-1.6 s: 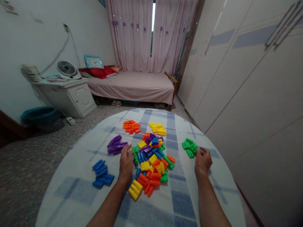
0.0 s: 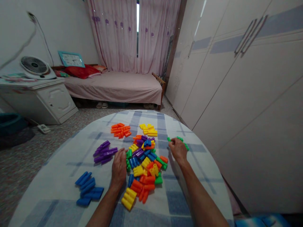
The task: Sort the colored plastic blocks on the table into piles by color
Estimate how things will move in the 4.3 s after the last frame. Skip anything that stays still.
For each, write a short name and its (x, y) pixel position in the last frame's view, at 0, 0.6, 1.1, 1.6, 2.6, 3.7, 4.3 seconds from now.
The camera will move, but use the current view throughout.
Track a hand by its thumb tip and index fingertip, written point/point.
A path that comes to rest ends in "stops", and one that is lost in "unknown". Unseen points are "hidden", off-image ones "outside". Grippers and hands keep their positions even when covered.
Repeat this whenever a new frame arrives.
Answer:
small green block: (169, 139) (177, 139) hidden hidden hidden hidden hidden
green block: (153, 153) (153, 153) hidden hidden hidden (189, 144) (189, 144)
right hand: (171, 143)/(171, 142) (174, 143)/(174, 142) (154, 151)/(154, 151) (151, 153)/(152, 152) unknown

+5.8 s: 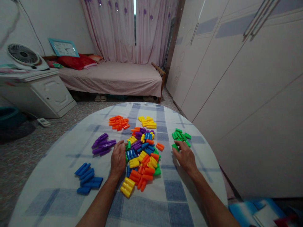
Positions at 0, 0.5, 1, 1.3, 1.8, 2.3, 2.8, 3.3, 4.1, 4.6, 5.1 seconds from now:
green block: (176, 148) (186, 140) (187, 143) (187, 143) (187, 143) hidden hidden hidden hidden hidden hidden
green block: (156, 152) (156, 152) (156, 152) (154, 152) (157, 154) (186, 141) (193, 138) (194, 145) hidden hidden hidden
wide green block: (157, 172) (157, 172) (157, 172) (157, 172) (157, 172) (157, 172) (157, 172) (158, 172) (190, 138) (189, 136) hidden
right hand: (175, 148)/(174, 142) (184, 140)/(184, 136) (158, 157)/(153, 147) (154, 157)/(152, 149) (159, 156)/(158, 153) (184, 143)/(185, 140) (189, 136)/(189, 135) (162, 174)/(157, 161) (188, 139)/(192, 136) (189, 136)/(189, 133) (163, 143)/(163, 137)

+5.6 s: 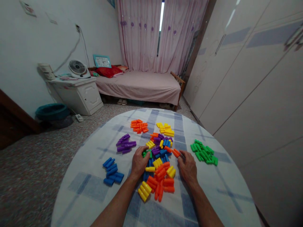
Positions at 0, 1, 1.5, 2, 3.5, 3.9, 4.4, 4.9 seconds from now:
purple block: (157, 141) (157, 141) (156, 141) (117, 137) hidden hidden hidden hidden
purple block: hidden hidden hidden (155, 149) (132, 132) (120, 136) hidden hidden
orange block: (155, 135) (155, 135) (155, 135) (155, 135) (155, 135) (155, 135) (155, 135) (146, 123)
left hand: (149, 152)/(149, 148) (156, 143)/(159, 139) (156, 142)/(158, 140) (117, 135)/(118, 134) (135, 134)/(136, 129) (122, 135)/(121, 133) (153, 136)/(154, 134) (146, 125)/(146, 124)

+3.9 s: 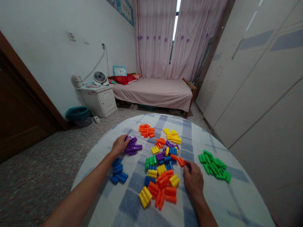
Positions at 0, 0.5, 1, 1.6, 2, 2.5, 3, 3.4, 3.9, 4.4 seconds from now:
orange block: (161, 141) (161, 141) (153, 128) hidden hidden hidden hidden hidden hidden hidden
orange block: (160, 145) (160, 145) (160, 145) (160, 145) (161, 143) (146, 127) hidden hidden hidden hidden
purple block: (169, 144) (169, 144) (169, 144) (169, 144) (169, 144) (169, 144) (169, 144) (170, 145) (153, 138) (130, 136)
left hand: (129, 138)/(129, 136) (158, 142)/(160, 140) (153, 131)/(153, 129) (157, 138)/(158, 136) (161, 146)/(161, 142) (146, 128)/(145, 125) (156, 146)/(158, 143) (167, 146)/(172, 145) (153, 141)/(155, 137) (132, 135)/(132, 136)

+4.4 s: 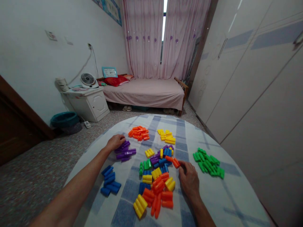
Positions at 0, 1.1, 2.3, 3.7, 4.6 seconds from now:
purple block: (169, 148) (169, 146) (124, 137) hidden hidden
blue block: hidden hidden (147, 173) (108, 163) (103, 172)
left hand: (126, 139)/(126, 140) (165, 146)/(166, 144) (126, 137)/(128, 137) (113, 161)/(110, 157) (124, 167)/(125, 162)

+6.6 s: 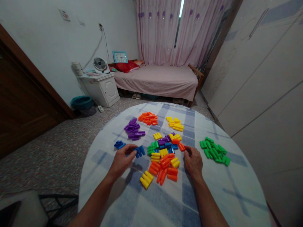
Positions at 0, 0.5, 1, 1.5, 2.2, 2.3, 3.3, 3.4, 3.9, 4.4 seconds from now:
wide blue block: (140, 151) (115, 153) (116, 152) (116, 151) (116, 151) (116, 151) hidden hidden hidden hidden
blue block: (156, 151) (156, 151) (156, 151) (156, 151) (155, 152) (155, 153) (131, 138) (120, 138) (113, 139) (114, 143)
small green block: (150, 151) (150, 151) (150, 151) (150, 151) (150, 151) (150, 151) (150, 151) (150, 151) (150, 151) (143, 152)
left hand: (137, 152)/(137, 148) (111, 149)/(113, 145) (119, 142)/(120, 138) (147, 147)/(151, 145) (156, 155)/(159, 149) (155, 158)/(159, 150) (133, 137)/(133, 134) (123, 135)/(123, 134) (116, 135)/(116, 134) (148, 154)/(146, 148)

